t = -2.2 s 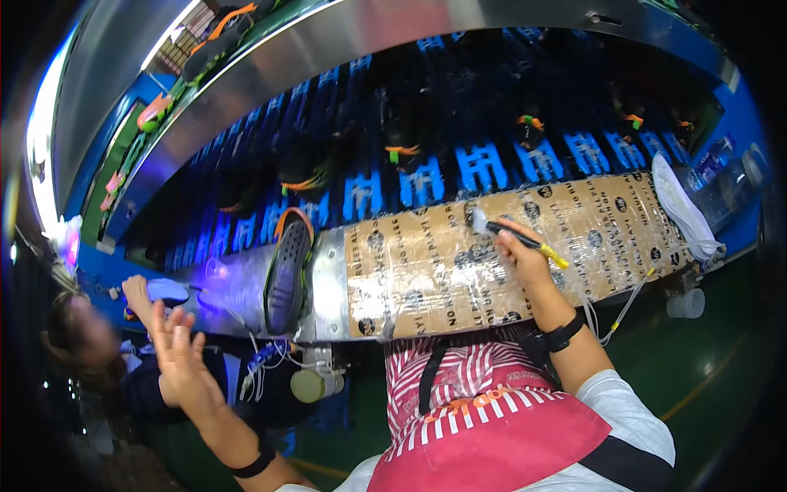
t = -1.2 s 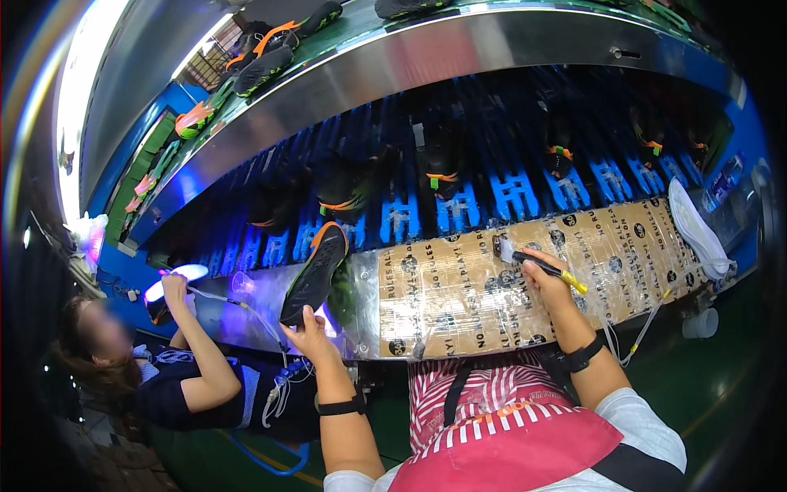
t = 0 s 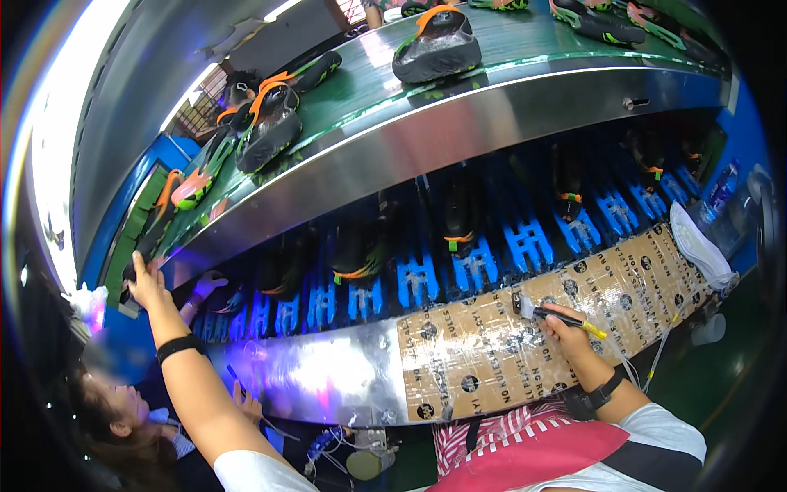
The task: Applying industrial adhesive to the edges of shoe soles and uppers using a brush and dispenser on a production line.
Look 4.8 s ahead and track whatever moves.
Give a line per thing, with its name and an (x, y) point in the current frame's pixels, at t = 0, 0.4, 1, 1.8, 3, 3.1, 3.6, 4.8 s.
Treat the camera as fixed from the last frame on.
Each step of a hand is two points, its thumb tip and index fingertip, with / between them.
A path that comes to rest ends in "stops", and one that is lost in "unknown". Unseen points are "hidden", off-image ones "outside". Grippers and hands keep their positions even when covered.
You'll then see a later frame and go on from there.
glue brush with black and yellow handle: (558, 317) (557, 321) (555, 320) (563, 313) (558, 388) (555, 391) (486, 432) (476, 459)
black shoe sole with orange heel and green side: (153, 236) (173, 187) hidden hidden hidden hidden hidden hidden
black shoe sole with orange heel and green side: (203, 175) (203, 175) (190, 178) (448, 399) (444, 397) (443, 398) (454, 400) (419, 406)
left hand: (136, 254)/(138, 261) (159, 223)/(137, 240) (185, 203)/(170, 203) (441, 464)/(425, 462) (429, 422)/(476, 404) (431, 422)/(477, 404) (445, 436)/(473, 404) (415, 435)/(450, 406)
right hand: (548, 319)/(543, 307) (547, 324)/(543, 314) (542, 323)/(538, 312) (551, 312)/(545, 300) (539, 397)/(531, 382) (535, 401)/(528, 385) (474, 425)/(475, 415) (463, 453)/(455, 443)

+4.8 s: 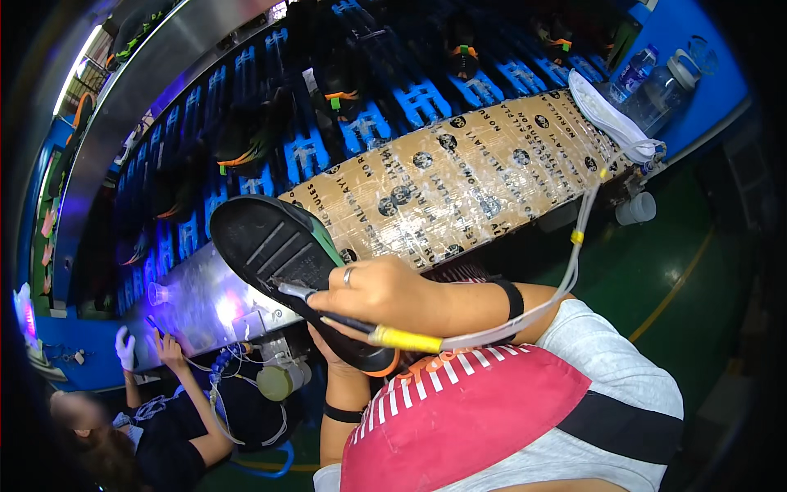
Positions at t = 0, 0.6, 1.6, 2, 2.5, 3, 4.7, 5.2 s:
glue brush with black and yellow handle: (350, 321) (365, 345) (379, 352) (379, 346) (393, 356) (397, 347) (400, 269) (412, 241)
black shoe sole with orange heel and green side: (299, 280) (266, 278) (222, 293) (228, 275) (324, 246) (347, 262) (235, 237) (295, 307)
left hand: (301, 315)/(332, 277) (280, 322)/(305, 274) (238, 348)/(272, 280) (242, 336)/(278, 280) (280, 303)/(308, 273) (307, 289)/(329, 273) (237, 283)/(252, 250) (279, 324)/(278, 293)
right hand: (335, 316)/(317, 301) (347, 356)/(332, 342) (365, 380)/(342, 370) (362, 362)/(340, 354) (378, 358)/(356, 359) (377, 352)/(356, 352) (388, 293)/(370, 275) (397, 257)/(383, 237)

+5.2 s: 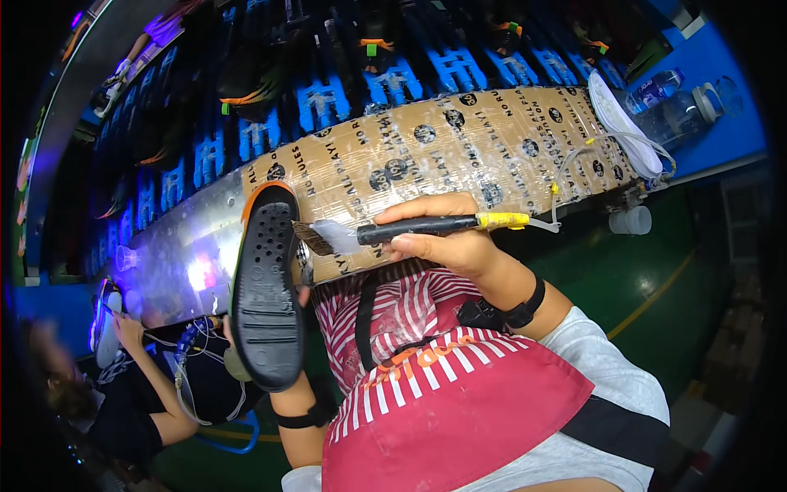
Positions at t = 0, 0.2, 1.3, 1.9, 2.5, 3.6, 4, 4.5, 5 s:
glue brush with black and yellow handle: (412, 228) (404, 233) (310, 241) (295, 286) (310, 308) (347, 351) (366, 357) (363, 350) (382, 354)
black shoe sole with orange heel and green side: (267, 285) (297, 289) (298, 263) (284, 245) (248, 232) (195, 258) (185, 244) (259, 218) (320, 251)
left hand: (248, 303)/(249, 269) (262, 315)/(311, 280) (276, 302)/(312, 264) (272, 291)/(304, 250) (256, 280)/(281, 234) (196, 319)/(227, 241) (182, 334)/(225, 242) (195, 291)/(252, 237) (272, 295)/(278, 254)
right hand: (393, 245)/(377, 219) (373, 250)/(360, 231) (283, 241)/(281, 217) (274, 304)/(262, 276) (281, 314)/(270, 292) (328, 367)/(302, 353) (349, 378)/(321, 368) (349, 355)/(324, 352) (371, 352)/(343, 354)

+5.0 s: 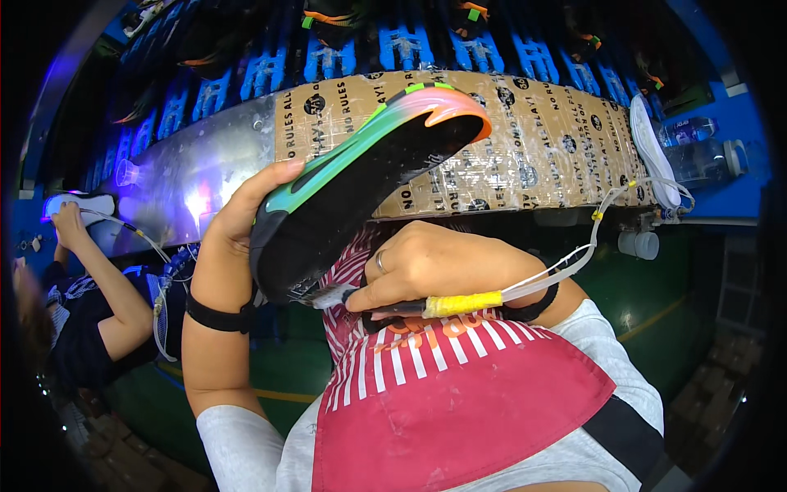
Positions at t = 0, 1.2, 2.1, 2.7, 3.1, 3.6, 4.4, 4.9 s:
glue brush with black and yellow handle: (400, 306) (428, 205) (457, 158) (494, 99) (497, 106) (509, 129) (490, 141) (505, 130)
black shoe sole with orange heel and green side: (350, 184) (356, 196) (258, 163) (241, 152) stops
left hand: (296, 211)/(314, 166) (293, 198)/(330, 197) (223, 221)/(255, 182) (216, 220)/(242, 192) (219, 246)/(243, 220) (285, 260)/(302, 257) (326, 252)/(338, 254) (323, 252)/(335, 253)
right hand: (387, 301)/(356, 298) (395, 221)/(388, 201) (433, 164)/(430, 137) (485, 88)/(477, 81) (476, 101)/(471, 91) (491, 122)/(485, 108) (484, 135)/(469, 128) (503, 122)/(491, 112)

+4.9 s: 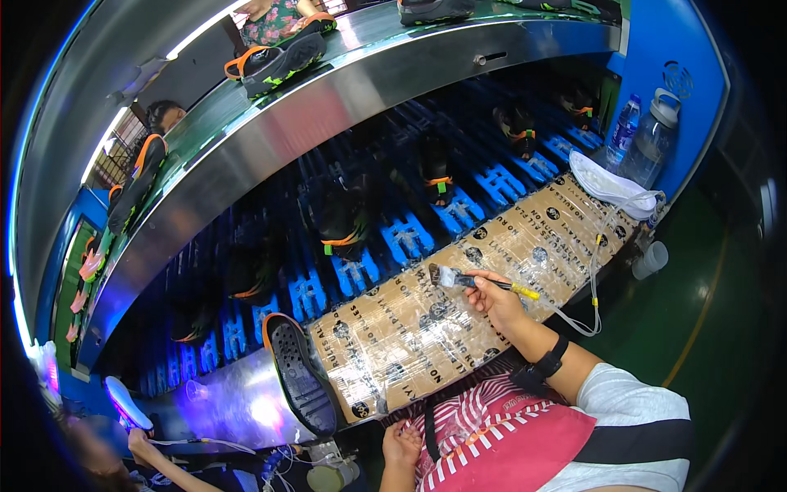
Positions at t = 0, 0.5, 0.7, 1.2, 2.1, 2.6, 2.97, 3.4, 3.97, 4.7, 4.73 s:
glue brush with black and yellow handle: (483, 283) (483, 284) (480, 288) (480, 287) (483, 292) (483, 289) (479, 291) (478, 292) (480, 296) stops
black shoe sole with orange heel and green side: (301, 374) (301, 374) (301, 374) (301, 374) (301, 374) (301, 374) (299, 379) (268, 381) stops
black shoe sole with orange heel and green side: (95, 258) (95, 258) (95, 258) (95, 258) (95, 258) (95, 258) (95, 258) (95, 258) (95, 258) (104, 234) (104, 233)
left hand: (393, 424)/(403, 422) (395, 424)/(405, 422) (412, 424)/(415, 418) (236, 444)/(216, 408) (100, 254)/(93, 245) (230, 353)/(212, 338) (315, 366)/(266, 342) (272, 366)/(230, 344) (90, 273)/(74, 276) (96, 241)/(91, 251) (96, 236)/(91, 250)
right hand: (478, 279)/(467, 274) (476, 282)/(467, 277) (475, 285)/(465, 280) (477, 285)/(465, 280) (474, 289)/(465, 284) (478, 286)/(470, 281) (472, 288)/(464, 283) (467, 291)/(459, 286) (471, 296)/(463, 290) (467, 301)/(457, 295) (466, 301)/(457, 295)

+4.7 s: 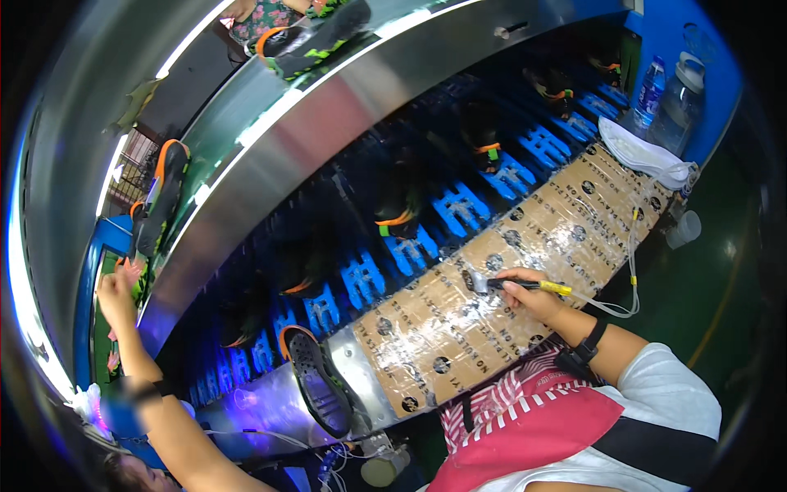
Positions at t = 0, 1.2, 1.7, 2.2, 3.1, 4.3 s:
glue brush with black and yellow handle: (516, 284) (519, 286) (526, 310) (516, 338) (454, 440) (476, 459)
black shoe sole with orange heel and green side: (132, 271) (418, 399) (426, 394) (429, 396) (413, 379) (382, 402)
left hand: (124, 274)/(122, 288) (438, 463)/(394, 455) (413, 427)/(442, 400) (426, 427)/(453, 393) (428, 421)/(447, 386) (394, 436)/(423, 398)
right hand: (507, 286)/(498, 280) (510, 286)/(494, 277) (519, 314)/(505, 301) (507, 344)/(493, 332) (441, 437)/(434, 431) (453, 458)/(439, 454)

